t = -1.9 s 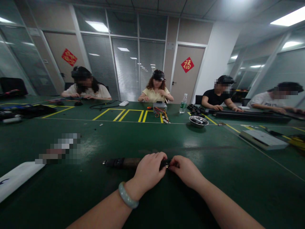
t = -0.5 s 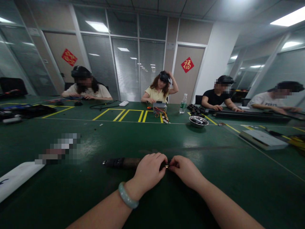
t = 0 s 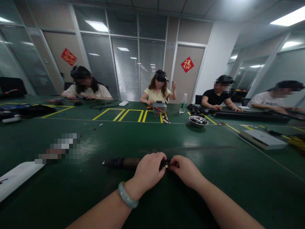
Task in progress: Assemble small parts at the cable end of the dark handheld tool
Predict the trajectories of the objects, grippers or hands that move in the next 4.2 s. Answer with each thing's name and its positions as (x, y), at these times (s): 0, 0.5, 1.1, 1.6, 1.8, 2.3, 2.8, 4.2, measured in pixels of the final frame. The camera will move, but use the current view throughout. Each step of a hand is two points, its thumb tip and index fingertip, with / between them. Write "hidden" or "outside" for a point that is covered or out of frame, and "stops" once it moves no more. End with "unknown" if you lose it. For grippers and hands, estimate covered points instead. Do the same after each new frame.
dark cylindrical handheld tool with cable: (135, 163) (135, 164) (136, 162) (136, 163) (136, 162) (136, 163) (136, 164) (277, 170)
left hand: (164, 167)/(166, 162) (165, 168)/(166, 164) (165, 168)/(166, 165) (164, 167)/(165, 166) (165, 167)/(166, 163) (165, 168)/(166, 165) (164, 167)/(167, 164) (165, 165)/(161, 153)
right hand: (172, 168)/(171, 168) (172, 168)/(171, 168) (171, 166)/(170, 167) (169, 166)/(170, 167) (169, 165)/(170, 167) (170, 165)/(171, 166) (172, 164)/(170, 164) (301, 192)/outside

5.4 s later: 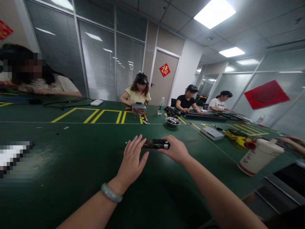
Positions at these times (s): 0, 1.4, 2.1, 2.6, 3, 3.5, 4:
dark cylindrical handheld tool with cable: (148, 144) (120, 161) (120, 165) (121, 166) (121, 166) (122, 165) (121, 167)
left hand: (147, 153)/(146, 140) (151, 159)/(147, 154) (146, 159)/(148, 151) (145, 160)/(149, 153) (146, 162)/(148, 157) (146, 167)/(148, 161) (147, 167)/(148, 162)
right hand: (160, 151)/(162, 141) (168, 142)/(168, 142) (153, 159)/(153, 158) (153, 164)/(155, 163) (151, 150)/(153, 152) (155, 169)/(156, 167) (155, 170)/(154, 169)

